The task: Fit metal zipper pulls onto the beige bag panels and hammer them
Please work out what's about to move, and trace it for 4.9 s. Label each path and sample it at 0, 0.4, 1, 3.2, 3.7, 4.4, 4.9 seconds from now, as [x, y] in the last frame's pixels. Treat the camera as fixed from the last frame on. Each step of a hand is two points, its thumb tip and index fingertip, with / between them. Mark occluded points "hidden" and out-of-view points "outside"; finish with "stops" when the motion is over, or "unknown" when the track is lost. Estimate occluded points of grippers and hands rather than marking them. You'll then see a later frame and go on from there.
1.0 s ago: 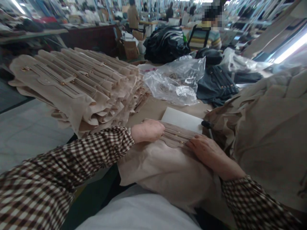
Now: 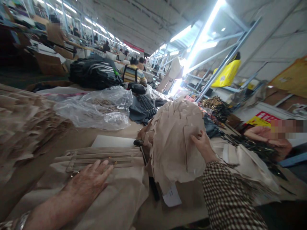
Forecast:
beige zippered bag panel: [185, 146] [183, 146] [184, 147] hidden hidden [79, 212] [103, 188]
left hand: [103, 177]/[112, 168] [102, 177]/[112, 168] [102, 177]/[112, 168] [136, 162]/[125, 165] [74, 227]/outside [101, 161]/[95, 165] [96, 184]/[112, 178]
right hand: [191, 135]/[198, 131] [188, 130]/[191, 123] [189, 138]/[192, 129] unknown

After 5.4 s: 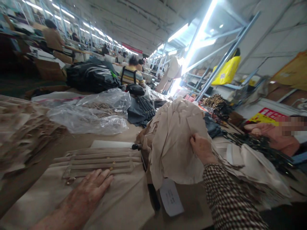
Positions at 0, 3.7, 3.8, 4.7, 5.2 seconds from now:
beige zippered bag panel: [185, 146] outside [84, 225] [86, 214] [86, 214]
white paper tag: [171, 198] [171, 198] [171, 198] [170, 196] [203, 203]
left hand: [93, 186]/[112, 179] [91, 187]/[82, 193] [95, 179]/[88, 181] [99, 188]/[108, 179] [98, 190]/[107, 179]
right hand: [192, 137]/[191, 138] [117, 186]/[124, 191] unknown

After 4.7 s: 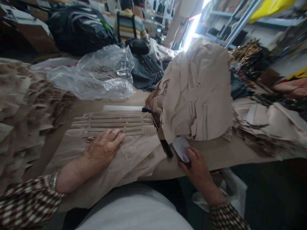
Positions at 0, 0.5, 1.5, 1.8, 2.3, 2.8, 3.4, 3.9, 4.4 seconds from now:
beige zippered bag panel: [206, 99] [206, 99] [207, 102] [225, 111] [190, 113] outside [120, 161] [120, 156] [120, 156]
beige zippered bag panel: hidden hidden hidden hidden hidden [192, 93] [192, 93] [192, 93] [203, 97]
white paper tag: [182, 149] [216, 153] [258, 156] [258, 156] [258, 156] hidden hidden hidden hidden
left hand: [117, 142]/[124, 136] [117, 143]/[123, 137] [117, 140]/[126, 134] [118, 139]/[126, 134] [163, 132]/[171, 123] [68, 160]/[59, 178] [109, 133]/[102, 134] [124, 153]/[130, 141] [126, 154]/[130, 141]
right hand: [182, 160]/[184, 149] [219, 163]/[217, 162] [203, 121]/[205, 112] [235, 111]/[233, 107] [219, 94]/[212, 100] unknown

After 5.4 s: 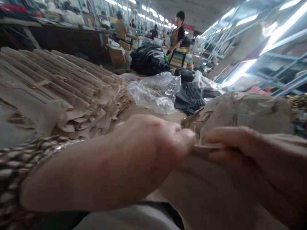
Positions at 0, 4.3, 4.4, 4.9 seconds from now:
beige zippered bag panel: hidden [149, 226] [142, 200] [149, 179]
left hand: [181, 150]/[174, 157] [161, 156]/[155, 162] [152, 151]/[145, 154] [151, 147]/[149, 148]
right hand: [213, 166]/[196, 157] [182, 169]/[185, 174] [170, 159]/[174, 166] [166, 152]/[169, 157]

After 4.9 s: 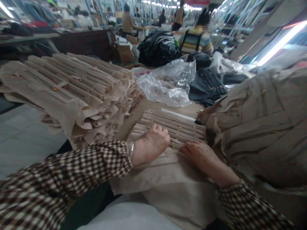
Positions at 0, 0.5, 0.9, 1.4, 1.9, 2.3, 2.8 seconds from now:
beige zippered bag panel: [166, 176] [171, 160] [171, 160] [171, 160] hidden hidden hidden
beige zippered bag panel: [269, 134] [269, 134] outside [275, 159] [222, 189] [161, 171] [160, 160]
left hand: [165, 142]/[163, 143] [165, 154]/[174, 149] [169, 148]/[176, 142] [170, 148]/[175, 140] [201, 154]/[199, 151] [159, 131]/[154, 134] [168, 150]/[173, 144]
right hand: [182, 148]/[185, 153] outside/[297, 131] outside/[296, 136] unknown

